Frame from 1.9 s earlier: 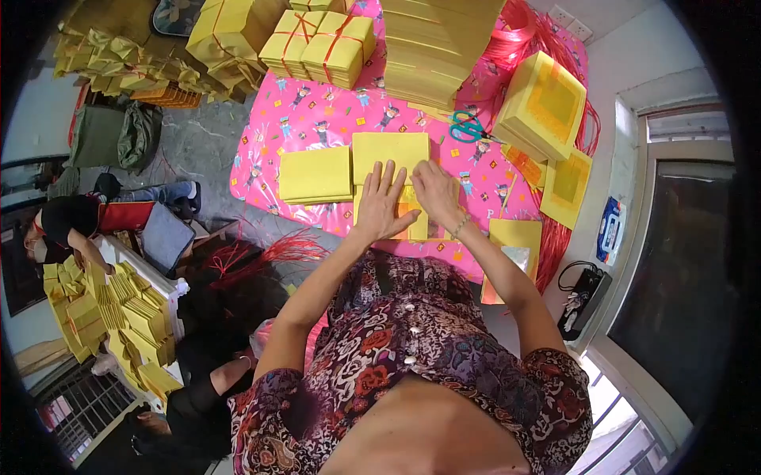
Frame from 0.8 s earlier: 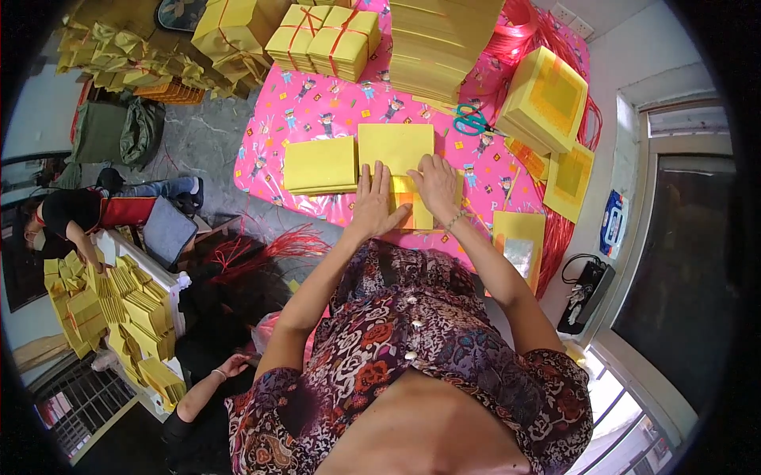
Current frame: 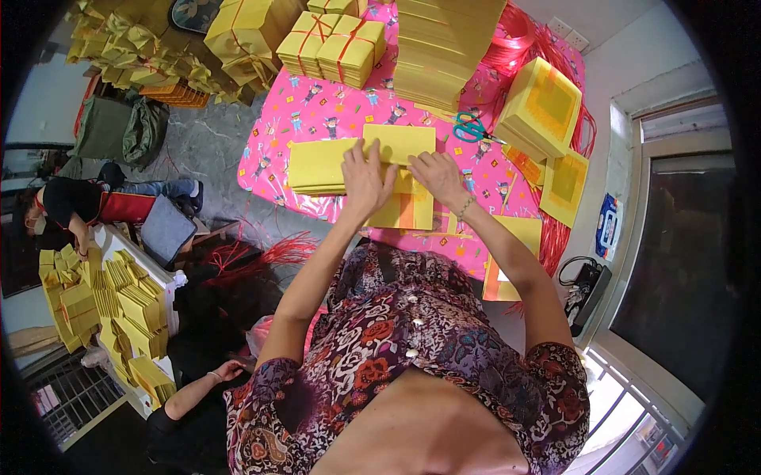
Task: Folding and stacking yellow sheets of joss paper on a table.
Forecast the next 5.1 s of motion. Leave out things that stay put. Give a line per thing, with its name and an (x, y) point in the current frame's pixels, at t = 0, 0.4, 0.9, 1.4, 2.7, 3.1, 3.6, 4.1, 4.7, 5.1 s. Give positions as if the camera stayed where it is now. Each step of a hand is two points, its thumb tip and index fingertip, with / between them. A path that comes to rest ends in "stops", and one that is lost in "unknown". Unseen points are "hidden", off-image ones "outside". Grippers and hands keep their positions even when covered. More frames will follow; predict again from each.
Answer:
yellow joss paper sheet: (400, 145) (388, 136) (320, 160) (327, 169) (323, 162) stops
left hand: (394, 168)/(372, 140) (361, 143)/(343, 132) (297, 173)/(292, 162) (305, 185)/(292, 171) (329, 179)/(324, 171) (373, 216)/(351, 201) (382, 223)/(355, 203) (381, 232)/(356, 200) (378, 230)/(358, 201) (378, 233)/(370, 204)
right hand: (411, 172)/(413, 161) (408, 164)/(409, 147) (350, 185)/(340, 166) (350, 197)/(348, 183) (417, 224)/(417, 198) (422, 212)/(441, 186) (421, 208)/(438, 182) (399, 142)/(401, 123) (395, 145)/(394, 127) (420, 181)/(422, 165)

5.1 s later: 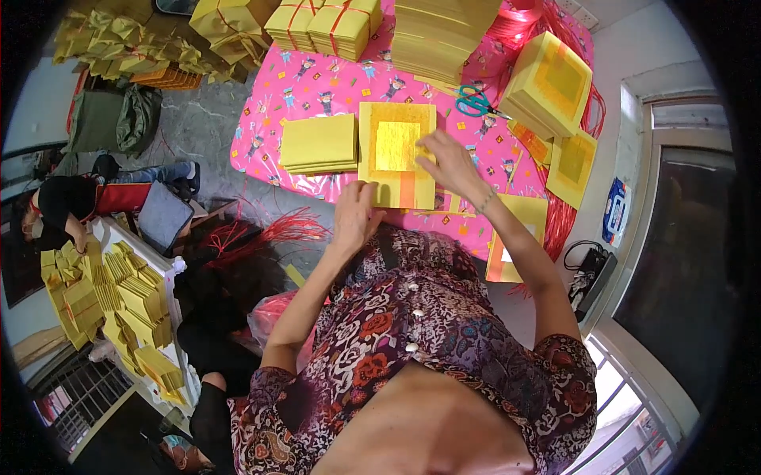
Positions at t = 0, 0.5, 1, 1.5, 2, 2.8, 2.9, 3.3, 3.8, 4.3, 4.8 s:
yellow joss paper sheet: (397, 154) (397, 152) (397, 152) (397, 150) (397, 138) (397, 127) stops
left hand: (378, 211)/(369, 181) (388, 206)/(390, 194) (389, 200)/(385, 197) (388, 199)/(384, 196) (407, 197)/(414, 165) (411, 178)/(409, 138) (410, 178)/(409, 139) (412, 178)/(409, 140) (417, 184)/(408, 142) (414, 186)/(396, 140) (409, 193)/(376, 151)
right hand: (421, 158)/(424, 140) (423, 210)/(427, 199) (422, 200)/(428, 200) (418, 204)/(422, 196) (424, 141)/(430, 136) (401, 113)/(401, 103) (399, 114)/(399, 106) (400, 115)/(398, 106) (407, 114)/(409, 105) (416, 153)/(422, 149) (414, 154)/(422, 150)

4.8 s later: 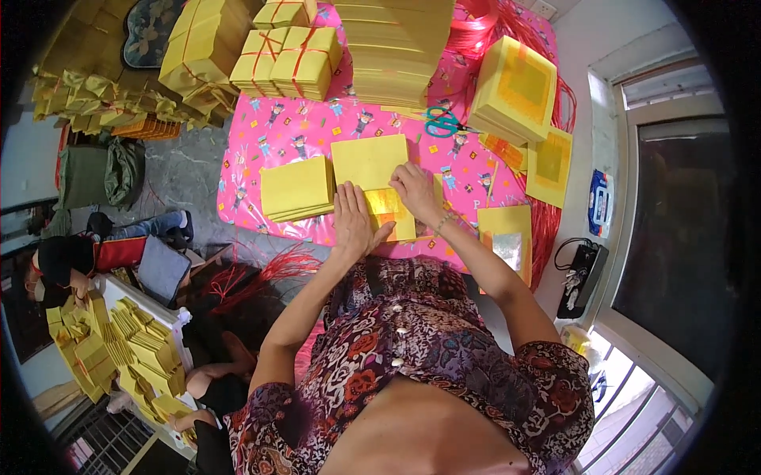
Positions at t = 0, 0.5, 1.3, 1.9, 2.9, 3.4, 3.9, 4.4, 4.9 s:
yellow joss paper sheet: (371, 162) (370, 160) (370, 153) (301, 166) (303, 189) (299, 183) stops
yellow joss paper sheet: (389, 213) (389, 213) (389, 213) (389, 213) (389, 213) (389, 213) (389, 213) (369, 204) (370, 198)
left hand: (392, 223)/(355, 187) (393, 218)/(353, 185) (354, 158)/(329, 156) (279, 187)/(268, 178) (288, 208)/(270, 201) (283, 203)/(265, 191) (293, 190)/(283, 180) (376, 236)/(371, 225) (373, 229)/(371, 227)
right hand: (391, 184)/(398, 180) (389, 189)/(392, 174) (393, 173)/(393, 165) (333, 169)/(337, 148) (331, 195)/(330, 182) (377, 186)/(380, 174) (404, 238)/(401, 214) (402, 227)/(407, 224) (399, 223)/(406, 221)

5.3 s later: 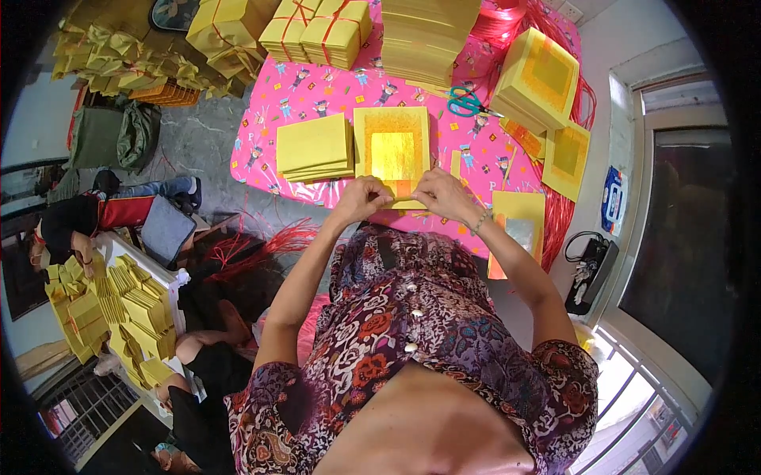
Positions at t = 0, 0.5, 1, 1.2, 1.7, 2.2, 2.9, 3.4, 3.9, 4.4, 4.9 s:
yellow joss paper sheet: (392, 153) (392, 152) (387, 128) (385, 123) (387, 121) (387, 119) (390, 116) (390, 119) (387, 122) (371, 108) (296, 139)
left hand: (388, 200)/(386, 198) (389, 203)/(387, 196) (409, 186)/(407, 150) (411, 178)/(404, 139) unknown
right hand: (415, 196)/(420, 197) (416, 190)/(421, 190) (414, 116)/(421, 119) (408, 105)/(415, 104) (391, 117)/(389, 109) (391, 120)/(389, 112) (411, 156)/(418, 153) (406, 158)/(416, 153) (406, 158)/(405, 143) (404, 124)/(404, 111) (341, 156)/(330, 144)

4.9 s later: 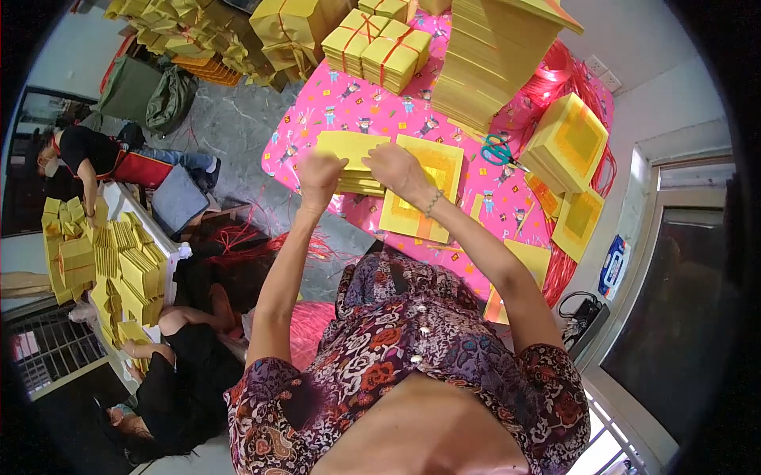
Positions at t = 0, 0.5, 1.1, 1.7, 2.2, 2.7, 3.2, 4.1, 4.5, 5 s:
stack of folded yellow joss paper: (356, 178) (356, 178) (350, 170) (352, 167) (352, 158) (338, 158) (342, 170) (338, 171) stops
left hand: (337, 170)/(345, 161) (341, 192)/(348, 180) (339, 184)/(319, 186) (345, 180)/(346, 182) (360, 165)/(356, 165) (357, 185)/(327, 162) (364, 198)/(339, 173) stops
right hand: (375, 174)/(367, 160) (371, 194)/(371, 179) (370, 192)/(370, 173) (369, 198)/(371, 168) (375, 195)/(374, 164) (368, 164)/(381, 132) (365, 194)/(357, 179) (352, 203)/(341, 185) (352, 199)/(343, 186) (365, 178)/(355, 165)

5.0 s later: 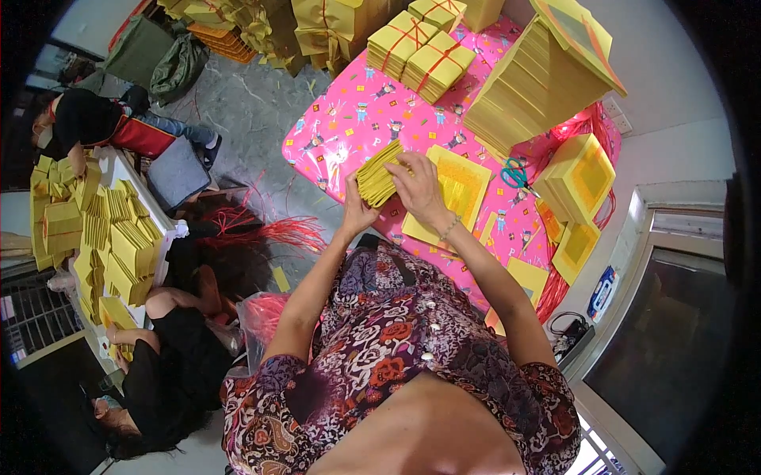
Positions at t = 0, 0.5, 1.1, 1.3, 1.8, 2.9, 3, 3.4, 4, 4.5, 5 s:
right hand: (396, 181)/(389, 168) (396, 210)/(385, 201) (388, 202)/(379, 193) (386, 201)/(377, 192) (386, 197)/(375, 187) (416, 152)/(416, 139) (420, 157)/(421, 144) (409, 181)/(414, 166) (381, 196)/(383, 188) (371, 206)/(376, 187) (448, 183)/(454, 170)

